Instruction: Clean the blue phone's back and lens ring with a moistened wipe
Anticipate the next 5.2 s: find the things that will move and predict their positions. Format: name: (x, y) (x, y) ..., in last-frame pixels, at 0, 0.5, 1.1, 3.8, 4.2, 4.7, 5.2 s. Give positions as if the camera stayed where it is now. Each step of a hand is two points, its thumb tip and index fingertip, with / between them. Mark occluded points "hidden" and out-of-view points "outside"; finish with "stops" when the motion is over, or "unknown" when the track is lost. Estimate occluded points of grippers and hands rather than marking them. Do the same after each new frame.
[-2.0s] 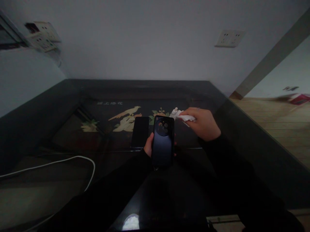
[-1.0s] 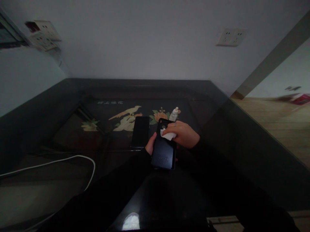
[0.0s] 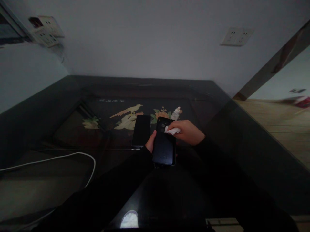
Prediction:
white wipe: (172, 130) (173, 128) (172, 131) (171, 123) (171, 126) (189, 131) (184, 137)
left hand: (156, 130)/(173, 136) (155, 130)/(171, 131) (158, 130)/(165, 126) unknown
right hand: (171, 132)/(167, 132) (172, 131)/(168, 130) (174, 131)/(169, 132) (170, 125)/(165, 123) (171, 126)/(166, 124) (186, 126)/(186, 128) (179, 137)/(179, 136)

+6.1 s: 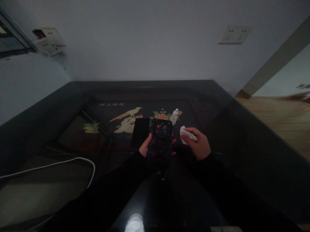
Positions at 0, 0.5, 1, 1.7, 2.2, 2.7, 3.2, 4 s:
white wipe: (187, 135) (171, 149) (164, 156) (163, 155) (157, 151) (169, 155) (172, 153) (166, 154)
right hand: (182, 135)/(183, 132) (174, 150)/(166, 148) (170, 161)/(161, 157) (169, 158)/(158, 151) (162, 159)/(151, 149) (172, 165)/(162, 154) (176, 156)/(167, 145) (171, 160)/(162, 150)

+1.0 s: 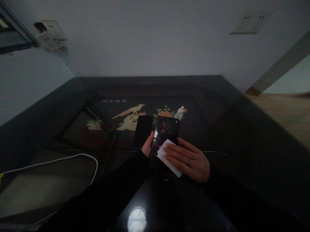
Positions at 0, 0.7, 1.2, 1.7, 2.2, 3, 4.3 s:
white wipe: (169, 157) (167, 156) (161, 152) (174, 156) (177, 154) (171, 155) (152, 148)
left hand: (155, 132)/(173, 135) (155, 134)/(171, 134) (151, 133)/(168, 131) (151, 129)/(171, 128) (152, 130)/(173, 131) (152, 131)/(172, 133) (156, 138)/(158, 132)
right hand: (175, 163)/(166, 159) (174, 159)/(162, 152) (166, 160)/(155, 149) (177, 167)/(166, 155) (182, 158)/(172, 146) (176, 161)/(166, 151) (158, 156)/(150, 142)

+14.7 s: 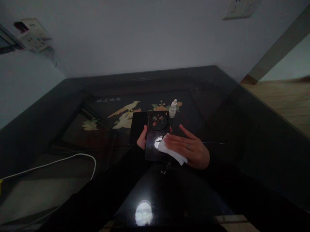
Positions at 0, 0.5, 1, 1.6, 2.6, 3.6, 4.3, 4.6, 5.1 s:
white wipe: (171, 150) (166, 169) (166, 166) (158, 170) (164, 154) (160, 156) (156, 158) (157, 161) (158, 160)
left hand: (147, 125)/(164, 125) (146, 125)/(165, 125) (145, 125)/(163, 123) (147, 125)/(166, 124) (143, 126)/(164, 127) (150, 128)/(170, 129) (148, 127)/(164, 124) (149, 128)/(169, 129) (150, 127)/(169, 129)
right hand: (177, 153)/(165, 147) (173, 168)/(159, 163) (172, 168)/(160, 162) (165, 175)/(153, 167) (169, 163)/(158, 154) (166, 162)/(154, 155) (162, 161)/(152, 156) (160, 161)/(155, 160) (161, 159)/(154, 156)

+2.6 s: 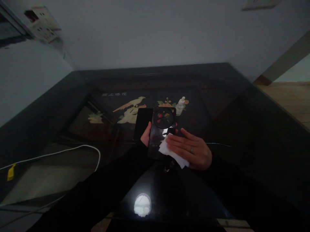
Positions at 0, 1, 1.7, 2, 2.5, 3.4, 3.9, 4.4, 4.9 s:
dark blue phone case: (162, 133) (169, 135) (169, 135) (168, 135) (168, 136) (172, 141) (174, 144) (176, 145) (173, 144)
white wipe: (173, 151) (168, 152) (164, 154) (164, 158) (165, 157) (181, 133) (184, 131) (173, 147) (186, 131)
left hand: (151, 121)/(172, 124) (157, 124)/(177, 126) stops
right hand: (178, 160)/(166, 150) (174, 159)/(162, 151) (170, 158)/(160, 152) (167, 158)/(163, 156) (169, 156)/(162, 152) (186, 136)/(177, 125) (187, 135)/(179, 124) (181, 146)/(171, 136) (188, 135)/(180, 125)

